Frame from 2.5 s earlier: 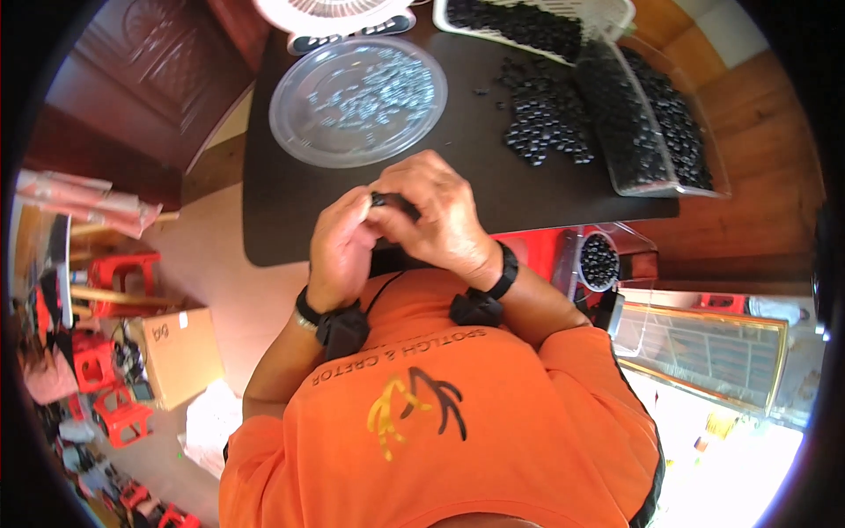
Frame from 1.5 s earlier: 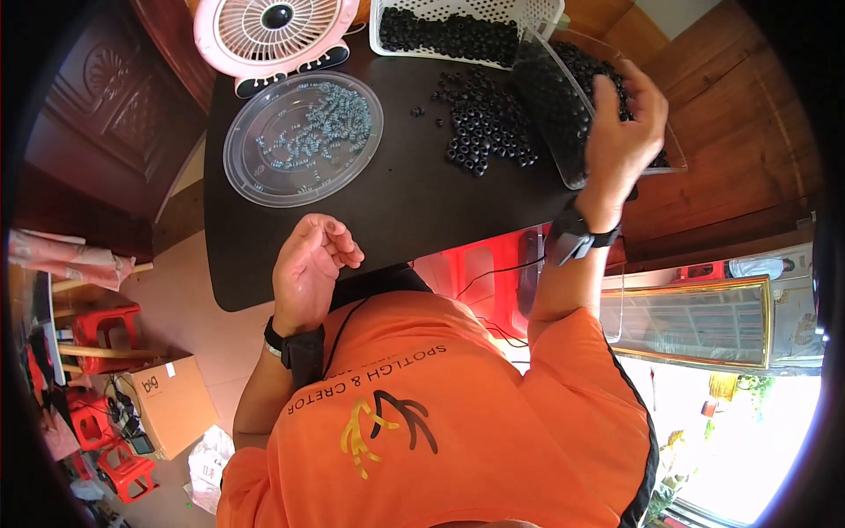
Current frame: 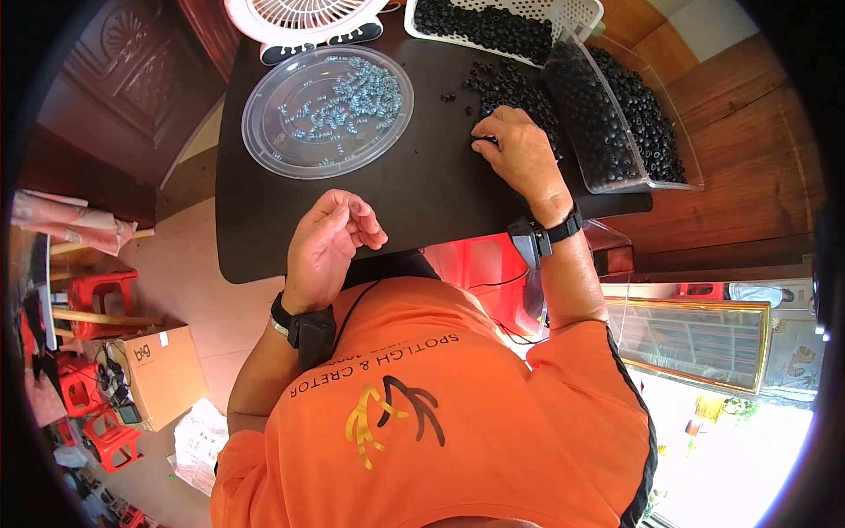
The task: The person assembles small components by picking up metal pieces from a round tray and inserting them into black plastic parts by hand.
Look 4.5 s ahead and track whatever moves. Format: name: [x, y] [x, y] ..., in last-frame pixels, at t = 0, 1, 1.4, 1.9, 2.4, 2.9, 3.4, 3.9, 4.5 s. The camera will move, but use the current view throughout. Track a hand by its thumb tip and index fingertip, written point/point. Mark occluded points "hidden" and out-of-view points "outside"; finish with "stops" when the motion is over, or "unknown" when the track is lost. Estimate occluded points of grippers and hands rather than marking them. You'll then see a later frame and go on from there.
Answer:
small black plastic shell: [481, 140] [356, 204] [362, 206] [353, 206] [321, 201] [323, 199] [333, 193] [346, 210] hidden
small metal spring: hidden hidden hidden hidden hidden [341, 132] [332, 182] [347, 205] hidden
left hand: [339, 203]/[361, 212] [341, 202]/[368, 200] [344, 201]/[367, 201] [333, 202]/[361, 202] [308, 201]/[331, 206] [306, 197]/[332, 204] [316, 195]/[343, 198] [335, 207]/[360, 212] unknown
right hand: [479, 146]/[481, 135] [371, 216]/[365, 185] [372, 212]/[371, 195] [367, 218]/[367, 192] [354, 161]/[358, 155] [344, 135]/[349, 131] [342, 176]/[337, 174] [352, 205]/[350, 194] [457, 96]/[454, 88]

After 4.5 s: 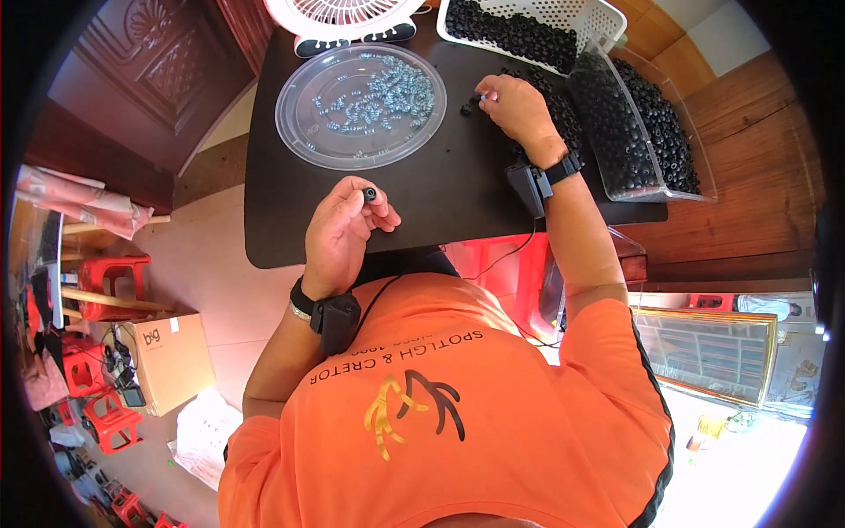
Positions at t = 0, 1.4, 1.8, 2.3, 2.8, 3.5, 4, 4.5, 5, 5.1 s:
small black plastic shell: [466, 111] [466, 111] [466, 111] [466, 111] [466, 111] [466, 111] [470, 110] [418, 239] [417, 257] [416, 255]
small black plastic plunger: [477, 99] [384, 202] hidden hidden hidden hidden hidden hidden hidden hidden
right hand: [486, 100]/[483, 92] [394, 201]/[390, 196] [387, 209]/[387, 187] [387, 207]/[390, 186] [394, 212]/[392, 196] [544, 93]/[545, 85] [469, 117]/[472, 104] [423, 237]/[426, 221] [420, 259]/[420, 238] [419, 256]/[420, 237]

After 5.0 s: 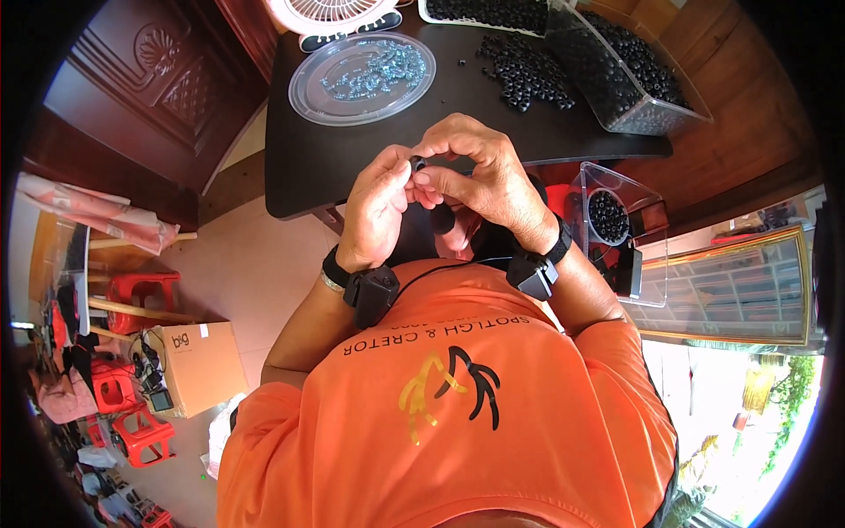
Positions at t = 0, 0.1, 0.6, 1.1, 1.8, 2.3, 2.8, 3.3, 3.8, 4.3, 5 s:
small black plastic shell: [417, 164] [416, 161] [391, 155] [360, 127] [357, 82] [385, 45] [396, 54] [390, 59] [376, 53] [375, 50] [388, 51]
small black plastic plunger: [461, 62] [461, 62] [461, 62] [461, 62] [461, 62] [461, 62] [461, 62] [461, 62] hidden hidden [417, 37]
small metal spring: hidden hidden hidden [391, 89] [385, 73] [406, 44] [399, 58] [386, 63] hidden hidden hidden
left hand: [398, 160]/[425, 163] [397, 159]/[421, 164] [376, 158]/[399, 155] [349, 137]/[370, 141] [348, 89]/[365, 96] [375, 49]/[389, 54] [383, 60]/[395, 67] [378, 65]/[388, 75] [359, 59]/[374, 66] [360, 56]/[372, 64] [375, 60]/[391, 68]
right hand: [425, 180]/[421, 156] [424, 177]/[420, 155] [399, 175]/[394, 152] [401, 88]/[397, 80] [390, 71]/[381, 73] [415, 41]/[409, 42] [407, 53]/[403, 54] [388, 62]/[390, 65] [402, 56]/[405, 49] [468, 61]/[465, 64] [423, 34]/[413, 35]

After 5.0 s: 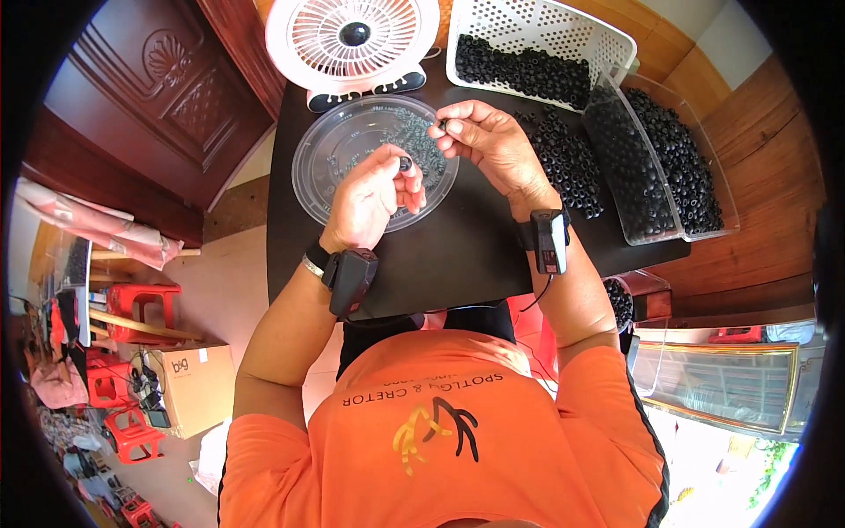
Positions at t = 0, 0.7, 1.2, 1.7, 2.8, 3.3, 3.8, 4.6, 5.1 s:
small black plastic plunger: [442, 125] [429, 146] [425, 155] [422, 168] hidden hidden hidden hidden hidden
left hand: [389, 157]/[408, 168] [393, 160]/[408, 172] [398, 162]/[412, 176] [407, 165]/[418, 177] [391, 155]/[404, 168] stops
right hand: [449, 122]/[437, 118] [437, 137]/[425, 137] [428, 145]/[425, 152] [420, 159]/[419, 166] [406, 176]/[412, 152] [405, 174]/[410, 151] [410, 155]/[412, 156] [407, 177]/[411, 158] [404, 177]/[408, 153]

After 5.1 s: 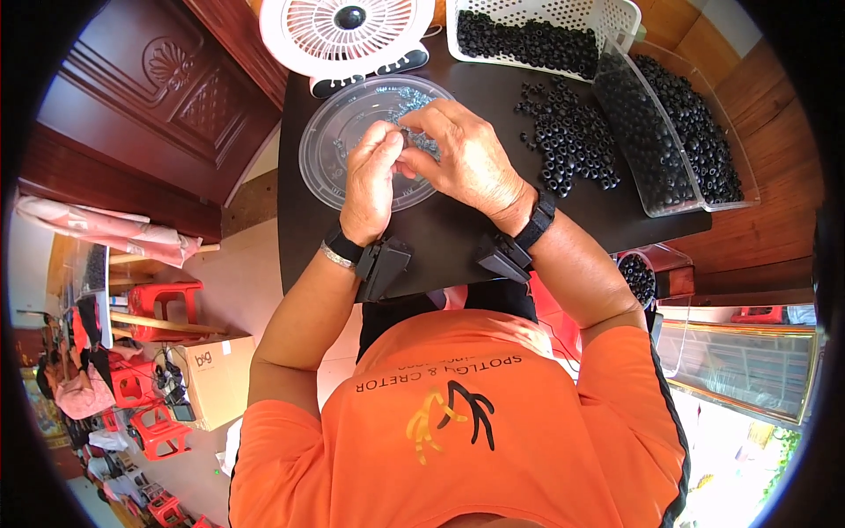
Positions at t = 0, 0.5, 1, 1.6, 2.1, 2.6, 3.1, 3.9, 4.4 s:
small black plastic shell: [404, 137] [408, 139] [425, 109] hidden hidden hidden hidden hidden hidden
left hand: [394, 133]/[409, 142] [391, 135]/[416, 153] [382, 124]/[404, 136] [245, 307]/[270, 306] [335, 380]/[343, 383] [349, 361]/[358, 365] [342, 318]/[354, 322] [243, 319]/[262, 300] [303, 234]/[301, 217]
right hand: [409, 154]/[411, 129] [411, 153]/[417, 134] [436, 120]/[452, 105] [580, 289]/[583, 281] [543, 373]/[537, 366] [527, 332]/[520, 328] [521, 302]/[516, 299] [524, 294]/[520, 285] [529, 312]/[529, 292]

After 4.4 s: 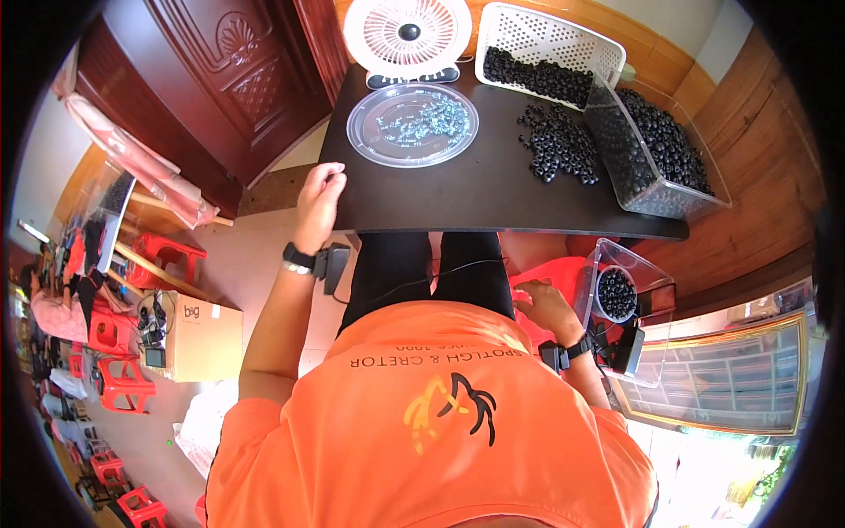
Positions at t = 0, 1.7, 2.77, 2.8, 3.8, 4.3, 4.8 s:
left hand: [336, 178]/[338, 167] [361, 199]/[351, 182] [360, 211]/[352, 190] [363, 208]/[355, 186] [366, 206]/[358, 186] [355, 136]/[363, 128] [394, 103]/[400, 111]
right hand: [515, 304]/[517, 287] [567, 68]/[565, 17] unknown

